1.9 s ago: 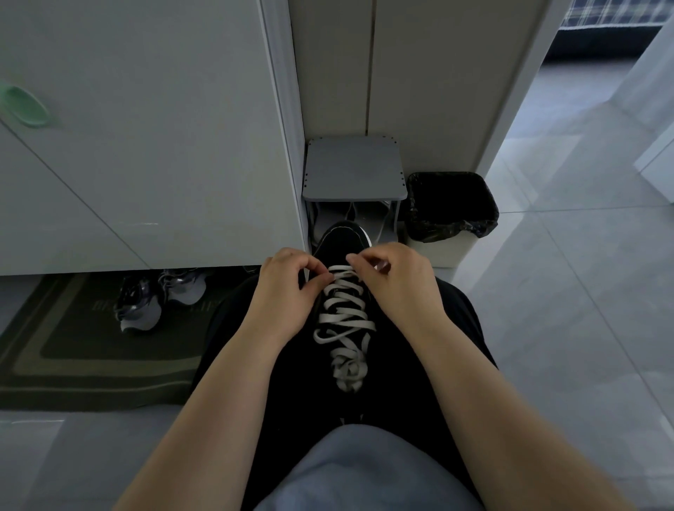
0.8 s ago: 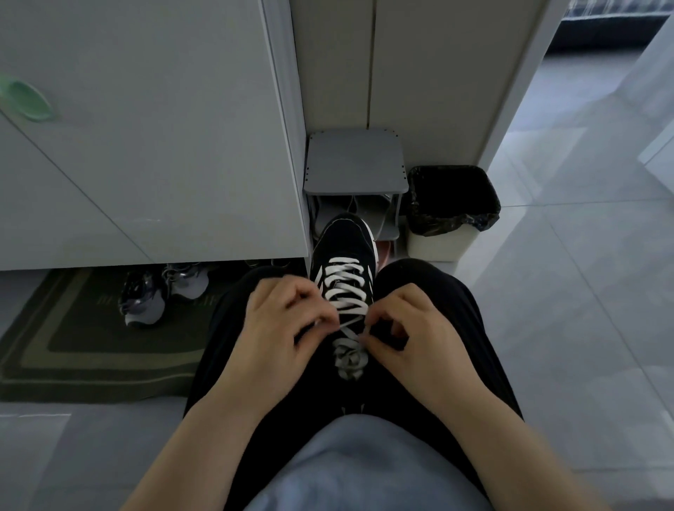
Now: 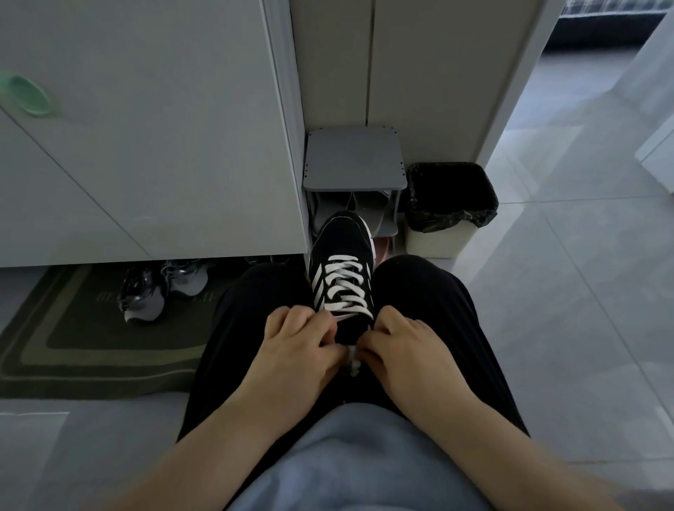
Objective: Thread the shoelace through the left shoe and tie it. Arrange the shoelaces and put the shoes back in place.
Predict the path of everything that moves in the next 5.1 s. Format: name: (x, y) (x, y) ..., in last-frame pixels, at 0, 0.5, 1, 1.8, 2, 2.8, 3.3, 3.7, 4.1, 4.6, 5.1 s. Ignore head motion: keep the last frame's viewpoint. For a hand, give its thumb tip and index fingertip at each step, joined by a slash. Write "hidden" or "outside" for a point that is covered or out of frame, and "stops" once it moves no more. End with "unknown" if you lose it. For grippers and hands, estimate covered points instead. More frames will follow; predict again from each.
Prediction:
black sneaker with white laces: (343, 299) (348, 302) (336, 311) (344, 335) (344, 335) hidden hidden hidden hidden hidden hidden
black sneaker with white laces: hidden hidden (388, 287) (380, 292) (364, 268) (346, 277) (348, 278) (344, 275) stops
left hand: (343, 353)/(337, 361) (329, 286)/(331, 281) (327, 291)/(325, 295) (353, 290)/(348, 288) (359, 272)/(355, 272) (338, 309)/(334, 304) (335, 300)/(327, 303) (324, 301)/(318, 303) (337, 288)/(329, 283) (320, 289)/(325, 279) (341, 271)/(330, 275)
right hand: (359, 360)/(362, 362) (365, 289)/(366, 292) (385, 306)/(384, 307) (396, 292)/(396, 295) (389, 272)/(387, 278) (361, 296)/(367, 279) (357, 304)/(357, 278) (362, 295)/(358, 289) (347, 285)/(343, 274) (354, 283)/(351, 281) (344, 271)/(348, 268)

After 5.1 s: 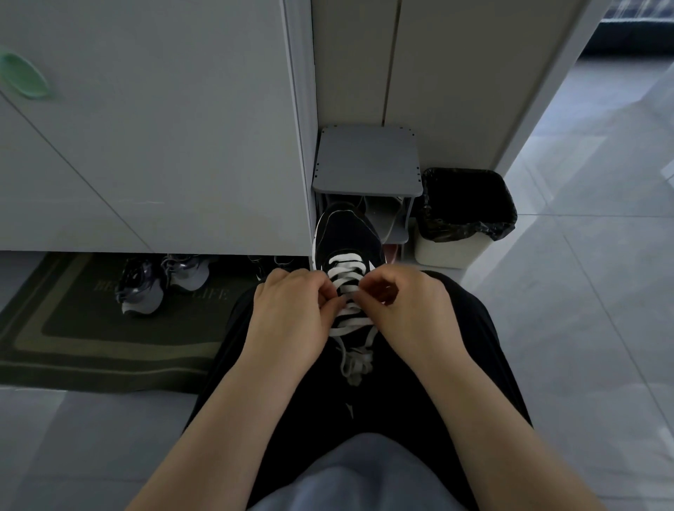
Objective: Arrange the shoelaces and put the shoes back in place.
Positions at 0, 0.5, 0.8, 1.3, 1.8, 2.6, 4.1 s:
left hand: (350, 290)/(338, 294) (345, 274)/(328, 272) (342, 275)/(331, 283) (351, 258)/(330, 261) (333, 266)/(328, 273) (338, 288)/(329, 283) (340, 321)/(327, 313)
right hand: (354, 290)/(358, 287) (354, 269)/(361, 270) (357, 275)/(355, 274) (349, 261)/(357, 257) (347, 256)/(348, 251) (362, 286)/(363, 275) (355, 314)/(359, 305)

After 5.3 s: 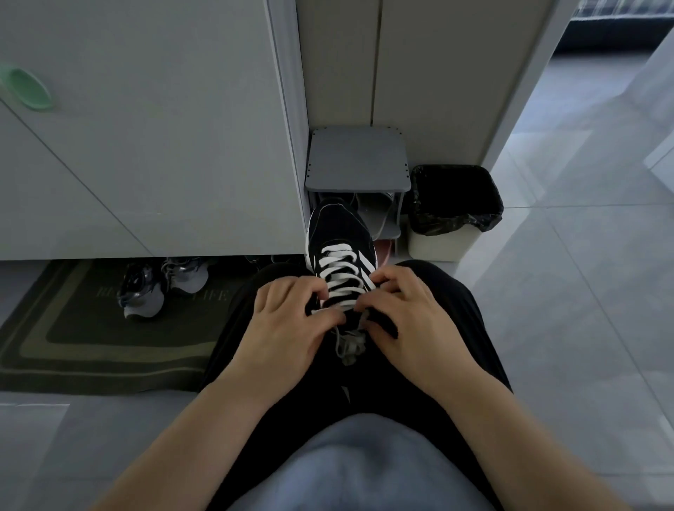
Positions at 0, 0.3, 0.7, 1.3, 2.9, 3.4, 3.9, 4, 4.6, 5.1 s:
black sneaker with white laces: hidden hidden hidden hidden (345, 320) (345, 309) (360, 207) (360, 178) (344, 139) (332, 135)
black sneaker with white laces: (342, 290) (343, 289) (343, 291) (345, 292) (385, 312) (386, 294) (425, 202) (426, 171) (381, 133) (377, 130)
left hand: (326, 319)/(339, 310) (330, 327)/(322, 329) (343, 351)/(334, 357) (351, 316)/(327, 295) (366, 339)/(342, 333) (355, 332)/(341, 323) (374, 251)/(350, 221) (374, 219)/(349, 193) (356, 156)/(336, 148) (345, 153)/(323, 145)
right hand: (366, 324)/(357, 308) (365, 334)/(364, 327) (361, 347)/(365, 359) (354, 321)/(373, 258) (369, 339)/(396, 324) (380, 316)/(389, 306) (405, 244)/(455, 216) (408, 213)/(459, 180) (374, 148)/(402, 132) (371, 145)/(393, 129)

